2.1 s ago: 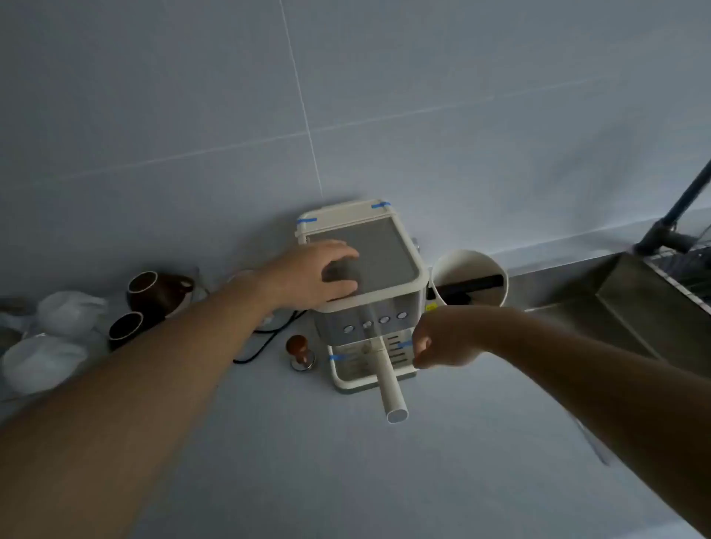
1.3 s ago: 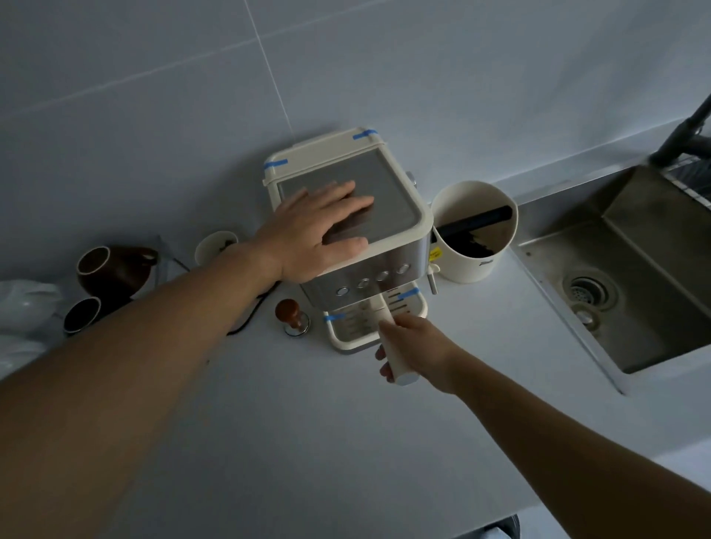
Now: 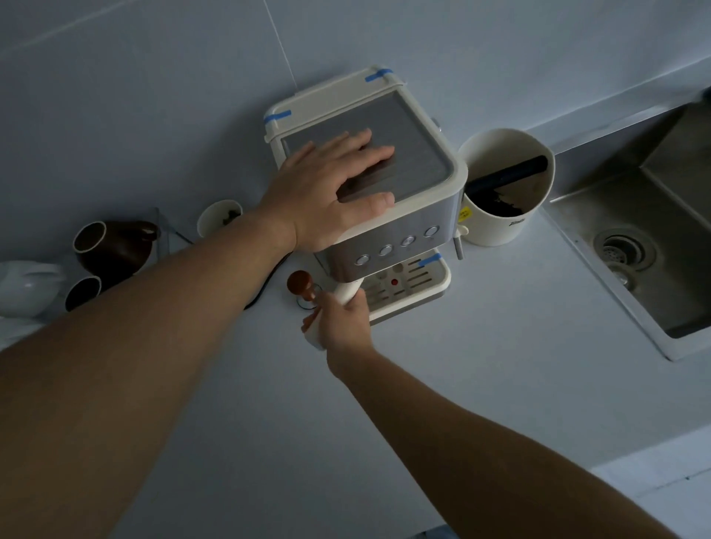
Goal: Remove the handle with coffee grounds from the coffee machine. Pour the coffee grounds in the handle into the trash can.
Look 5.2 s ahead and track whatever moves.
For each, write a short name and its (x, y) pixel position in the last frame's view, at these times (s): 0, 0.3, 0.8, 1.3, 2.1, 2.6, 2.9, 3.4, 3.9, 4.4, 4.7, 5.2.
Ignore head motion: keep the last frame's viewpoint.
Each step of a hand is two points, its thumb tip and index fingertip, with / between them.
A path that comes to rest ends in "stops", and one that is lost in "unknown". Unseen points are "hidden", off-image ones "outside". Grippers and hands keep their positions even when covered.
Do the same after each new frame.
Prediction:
portafilter with cream handle: (337, 302) (333, 302) (375, 334) (425, 364) (575, 328) (617, 245) (604, 208) (559, 189) (550, 166) (521, 175) (530, 158) (530, 163)
left hand: (387, 194)/(391, 144) (388, 194)/(391, 144) (386, 193)/(390, 143) (387, 196)/(390, 143) (401, 184)/(394, 147) (454, 138)/(418, 102) (456, 124)/(418, 105) stops
right hand: (323, 289)/(333, 287) (316, 288)/(326, 290) (351, 351)/(358, 351) (406, 399)/(415, 396) (554, 360)/(549, 362) (603, 270)/(584, 281) (595, 222)/(569, 240) (557, 200)/(536, 220) (552, 184)/(540, 193) (523, 209)/(529, 195) (530, 200)/(539, 180) (530, 207)/(540, 187)

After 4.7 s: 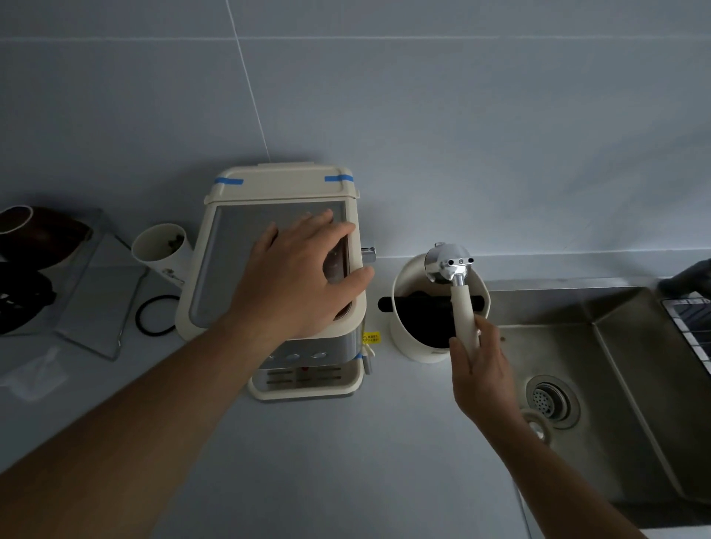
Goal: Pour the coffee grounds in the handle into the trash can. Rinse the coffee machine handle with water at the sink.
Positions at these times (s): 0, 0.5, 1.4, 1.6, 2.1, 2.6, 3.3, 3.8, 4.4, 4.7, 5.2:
portafilter with cream handle: (461, 302) (462, 306) (460, 305) (452, 311) (460, 309) (481, 326) (518, 407) (579, 471) outside outside outside
left hand: (367, 267)/(353, 224) (369, 266)/(353, 224) (368, 266)/(352, 223) (368, 268)/(352, 223) (368, 267)/(352, 222) (369, 268)/(354, 224) (367, 268)/(352, 228) (466, 360)/(446, 329) outside outside outside
right hand: (452, 340)/(467, 323) (452, 345)/(468, 329) (450, 345)/(465, 328) (446, 348)/(461, 331) (448, 345)/(462, 333) (478, 347)/(464, 351) (527, 430)/(472, 410) (596, 499)/(523, 463) outside outside outside

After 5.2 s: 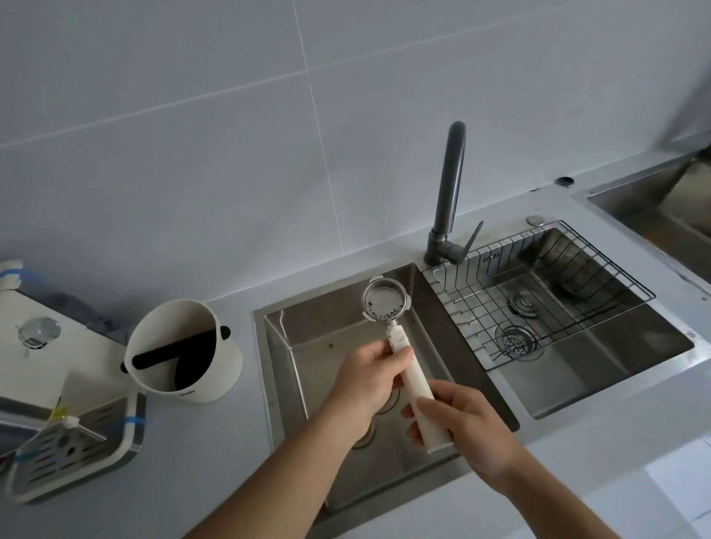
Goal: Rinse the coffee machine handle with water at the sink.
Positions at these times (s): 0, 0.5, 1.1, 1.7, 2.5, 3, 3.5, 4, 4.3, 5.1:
portafilter with cream handle: (405, 358) (407, 340) (422, 326) (428, 321) (431, 325) (424, 331) (419, 324) (423, 330) (411, 340) (416, 332)
left hand: (413, 350)/(415, 357) (412, 332)/(416, 337) (427, 319)/(433, 322) (432, 314)/(438, 314) (437, 318)/(443, 317) (431, 322)/(437, 323) (427, 319)/(433, 317) (433, 320)/(434, 325) (427, 329)/(425, 335) (422, 322)/(429, 325)
right hand: (417, 400)/(399, 394) (445, 348)/(434, 342) (471, 241)/(480, 239) (471, 234)/(472, 225) (474, 238)/(478, 233) stops

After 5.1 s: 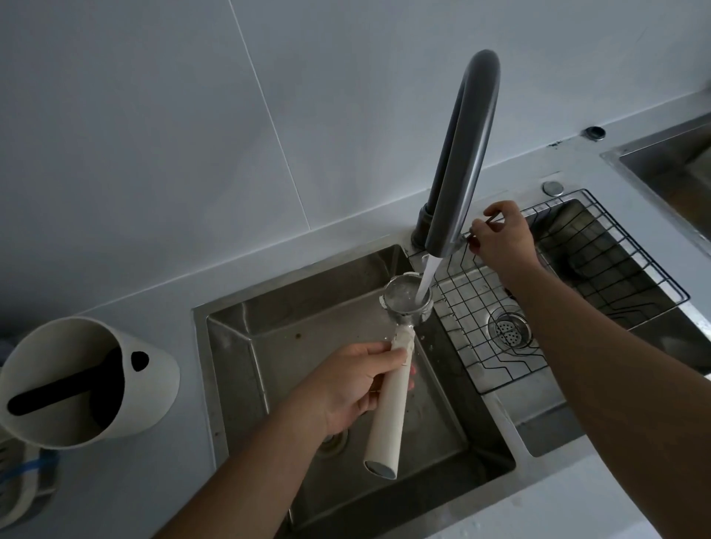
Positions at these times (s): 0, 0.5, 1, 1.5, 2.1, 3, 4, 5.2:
portafilter with cream handle: (398, 369) (394, 372) (371, 378) (381, 367) (368, 368) (345, 363) (363, 360) (345, 378)
left hand: (406, 357)/(416, 358) (408, 360)/(413, 372) (387, 371)/(393, 371) (393, 351)/(401, 358) (381, 357)/(382, 354) (352, 349)/(362, 355) (372, 350)/(385, 348) (353, 366)/(362, 357)
right hand: (477, 221)/(482, 214) (476, 220)/(483, 214) (477, 220)/(482, 213) (476, 221)/(482, 213) (477, 221)/(482, 213) (476, 222)/(482, 209) (469, 212)/(485, 186) (461, 287)/(463, 278)

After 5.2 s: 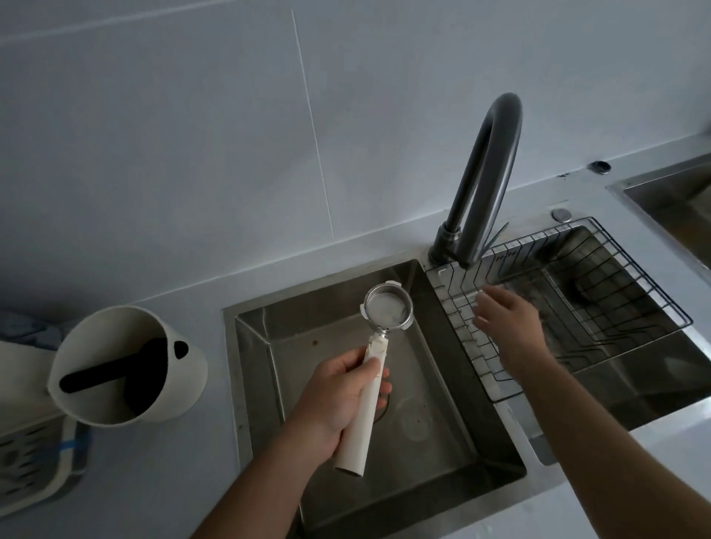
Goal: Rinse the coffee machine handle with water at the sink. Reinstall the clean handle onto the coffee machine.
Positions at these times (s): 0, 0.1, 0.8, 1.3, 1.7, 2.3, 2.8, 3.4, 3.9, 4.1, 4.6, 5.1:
portafilter with cream handle: (372, 372) (367, 378) (289, 437) outside outside outside outside outside outside outside outside outside
left hand: (380, 362)/(389, 354) (376, 367)/(386, 360) (294, 413)/(307, 408) (130, 525)/(149, 518) outside outside outside outside outside outside outside outside
right hand: (478, 299)/(478, 291) (467, 327)/(465, 321) (292, 524)/(295, 482) outside outside outside outside outside outside outside outside outside

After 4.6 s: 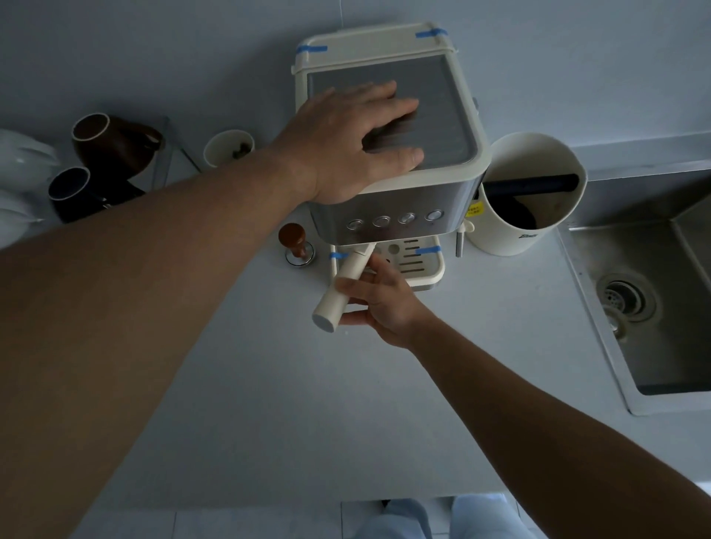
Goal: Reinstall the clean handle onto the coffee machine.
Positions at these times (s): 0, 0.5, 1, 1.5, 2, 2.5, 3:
portafilter with cream handle: (349, 276) (323, 262) (323, 261) (305, 247) (362, 278) (393, 274) (397, 278)
right hand: (333, 285)/(343, 256) (307, 261)/(323, 247) (307, 263)/(325, 247) (292, 246)/(308, 231) (339, 293)/(345, 256) (372, 298)/(369, 269) (380, 302)/(380, 276)

